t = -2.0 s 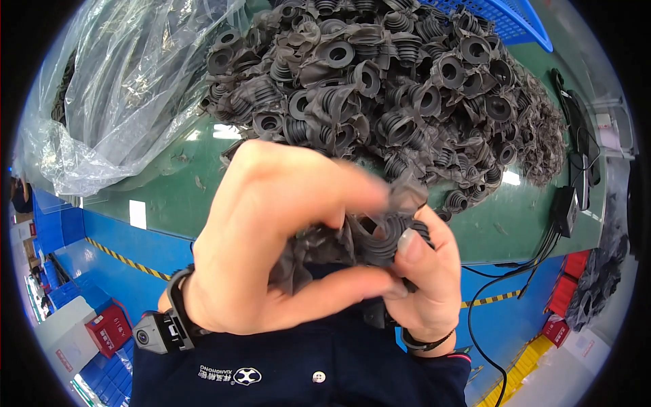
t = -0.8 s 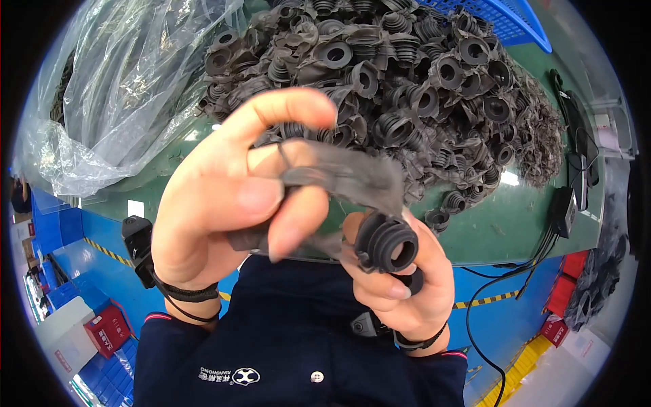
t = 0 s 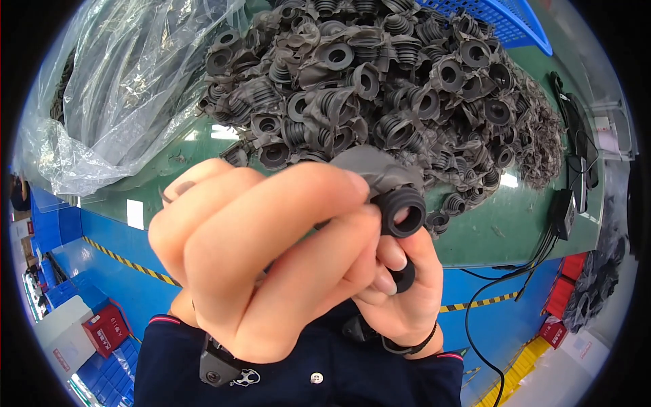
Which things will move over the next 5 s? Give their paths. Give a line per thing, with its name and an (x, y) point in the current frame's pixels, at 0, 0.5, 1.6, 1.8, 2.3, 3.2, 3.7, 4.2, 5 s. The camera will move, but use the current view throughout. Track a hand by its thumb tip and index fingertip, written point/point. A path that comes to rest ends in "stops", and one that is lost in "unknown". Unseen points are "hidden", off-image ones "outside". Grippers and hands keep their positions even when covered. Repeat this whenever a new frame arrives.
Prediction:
black ribbed rubber boot: (402, 212) (406, 231) (373, 249) (392, 242) (379, 219) (399, 229) (392, 260) (386, 246) (373, 252)
black ribbed rubber boot: (403, 275) (421, 290) (438, 277) (442, 278) (429, 282) (448, 280) (449, 301) (435, 299) (429, 304)
thin grey rubber flash scrap: (371, 168) (387, 166) (324, 179) (361, 186) (358, 195) (355, 207) (347, 216) (362, 212) (343, 217)
left hand: (346, 216)/(340, 217) (284, 150)/(289, 138) (351, 280)/(345, 228) (358, 293)/(357, 247) (323, 234)/(343, 214) (345, 244)/(361, 214) (286, 197)/(290, 196) (349, 268)/(351, 251) (270, 188)/(271, 179)
right hand: (415, 210)/(375, 217) (418, 210)/(393, 240) (358, 289)/(401, 231) (362, 297)/(396, 250) (371, 244)/(390, 234) (388, 255)/(409, 246) (382, 284)/(404, 280) (383, 274)/(398, 264) (372, 288)/(388, 273)

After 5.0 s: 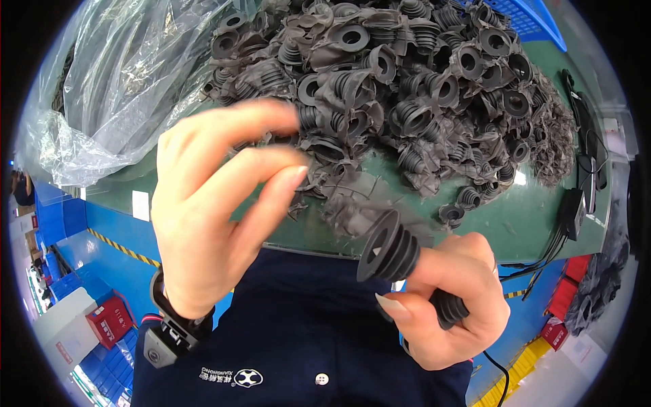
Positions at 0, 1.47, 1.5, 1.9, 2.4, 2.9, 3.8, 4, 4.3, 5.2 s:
black ribbed rubber boot: (389, 248) (362, 232) (359, 219) (405, 236) (426, 244) (417, 245) (408, 302) (415, 290) (385, 226) (381, 205)
black ribbed rubber boot: (449, 307) (429, 310) (451, 314) (431, 275) (447, 276) (463, 277) (439, 266) (434, 264) (426, 261) (430, 285)
thin grey rubber flash scrap: (356, 209) (403, 234) (405, 235) (436, 200) (448, 198) (438, 212) hidden hidden hidden (327, 178)
left hand: (275, 176)/(275, 165) (334, 250)/(299, 148) (336, 227)/(291, 128) (353, 251)/(342, 210) (330, 255)/(348, 231) (315, 253)/(331, 240) (378, 315)/(391, 210) (371, 332)/(402, 236) (361, 261)/(366, 196) (310, 213)/(350, 210)
right hand: (387, 288)/(406, 273) (384, 274)/(398, 264) (385, 285)/(401, 267) (436, 269)/(401, 195) (407, 292)/(420, 236) (391, 292)/(411, 234) (407, 242)/(385, 279) (403, 216)/(367, 264) (437, 200)/(428, 199) (384, 239)/(396, 225)

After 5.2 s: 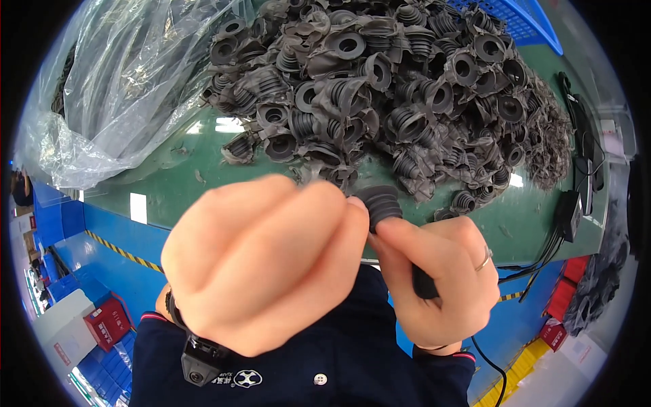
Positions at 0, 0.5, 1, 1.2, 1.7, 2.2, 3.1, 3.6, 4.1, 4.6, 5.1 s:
black ribbed rubber boot: (379, 207) (419, 259) (407, 241) (398, 228) (420, 253) (440, 251) (418, 289) (419, 275) (438, 255) hidden hidden
black ribbed rubber boot: (425, 282) (467, 299) (454, 283) (443, 292) (466, 297) (447, 296) (460, 283) (469, 274) (484, 261) hidden hidden
thin grey rubber flash scrap: (331, 181) (316, 215) (310, 207) (308, 204) (303, 197) (307, 186) hidden hidden hidden hidden hidden
left hand: (314, 213)/(352, 210) (293, 165)/(298, 145) (353, 264)/(370, 246) (332, 237)/(362, 238) (286, 168)/(290, 160) (289, 170)/(296, 155) (315, 127)/(313, 129) (372, 331)/(385, 231) (359, 272)/(355, 187) (304, 235)/(319, 204) (289, 209)/(257, 144)
right hand: (382, 239)/(393, 225) (396, 282)/(434, 275) (392, 265)/(420, 248) (377, 257)/(401, 241) (404, 281)/(436, 267) (484, 248)/(433, 239) (433, 261)/(413, 260) (446, 347)/(458, 242) (456, 338)/(485, 224) unknown

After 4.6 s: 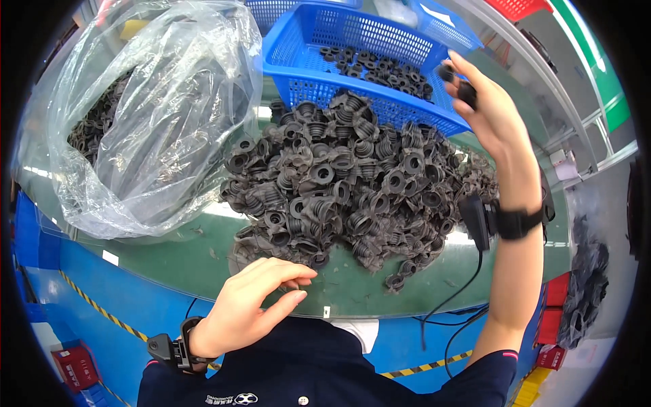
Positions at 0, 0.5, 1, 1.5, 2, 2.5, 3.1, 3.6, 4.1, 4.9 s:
thin grey rubber flash scrap: hidden hidden (246, 258) (393, 258) hidden hidden hidden hidden hidden hidden
strip of untrimmed rubber boots: hidden hidden hidden hidden hidden (319, 276) (318, 301) (343, 250) (338, 278) (340, 282)
left hand: (296, 293)/(306, 273) (280, 280)/(261, 234) (239, 266)/(248, 246) (324, 302)/(338, 278) (271, 278)/(276, 250) (302, 301)/(297, 269) (297, 252)/(318, 225) (280, 252)/(281, 237) (318, 279)/(327, 261) (326, 294)/(326, 255)
right hand: (460, 57)/(448, 65) (463, 129)/(440, 93) (363, 324)/(347, 278) (411, 260)/(394, 238) (506, 192)/(519, 167) (409, 292)/(386, 253) (345, 353)/(325, 323) (416, 255)/(403, 233) (343, 295)/(349, 255) (341, 304)/(345, 267)

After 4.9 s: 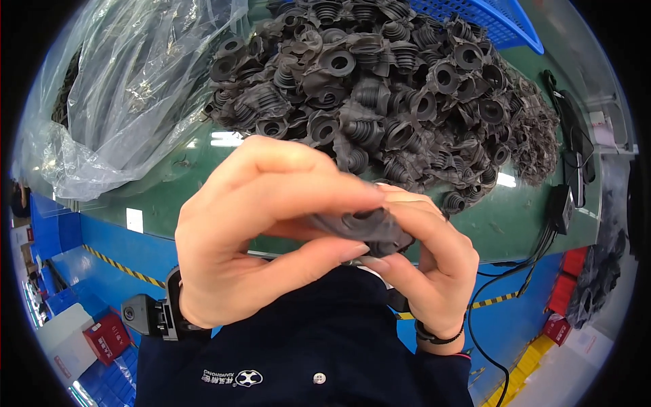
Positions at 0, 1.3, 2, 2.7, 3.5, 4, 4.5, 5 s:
strip of untrimmed rubber boots: (366, 226) (448, 205) hidden hidden hidden hidden hidden hidden
black ribbed rubber boot: hidden hidden (369, 212) (369, 238) (393, 210) (426, 235) (404, 225) (451, 205)
left hand: (343, 245)/(344, 182) (331, 228)/(363, 180) (352, 252)/(341, 146) (303, 175)/(304, 182) (368, 246)/(352, 226) (378, 272)/(374, 205) (373, 218)/(365, 203) (332, 220)/(324, 220)
right hand: (366, 257)/(375, 202) (546, 187)/(547, 150) (384, 248)/(395, 196) (380, 290)/(379, 175) (409, 227)/(416, 148) (468, 229)/(414, 140) (395, 267)/(419, 210) (491, 198)/(443, 166)

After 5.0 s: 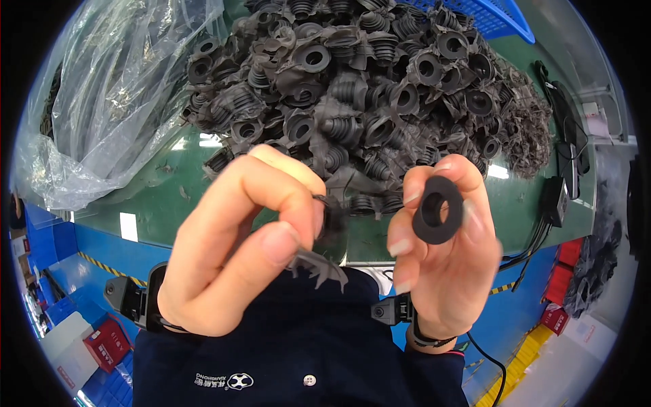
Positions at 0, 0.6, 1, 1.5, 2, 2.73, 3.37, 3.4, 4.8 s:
black ribbed rubber boot: (438, 210) (379, 237) (386, 233) (371, 233) (393, 229) hidden hidden hidden hidden
black rubber boot with flash: hidden hidden hidden (332, 189) (366, 190) (370, 252) (357, 215) (354, 209) (332, 214)
left hand: (299, 235)/(296, 232) (249, 275)/(247, 263) (317, 261)/(277, 207) (302, 223)/(252, 228) (310, 222)/(304, 191) (233, 152)/(253, 174) (315, 228)/(337, 217) (311, 215)/(328, 205) (322, 268)/(293, 174)
right hand: (482, 202)/(429, 166) (349, 233)/(345, 201) (360, 231)/(363, 195) (337, 231)/(335, 184) (358, 226)/(369, 188) (394, 216)/(354, 183) (407, 209)/(392, 183) (425, 208)/(417, 185) (353, 236)/(367, 239)

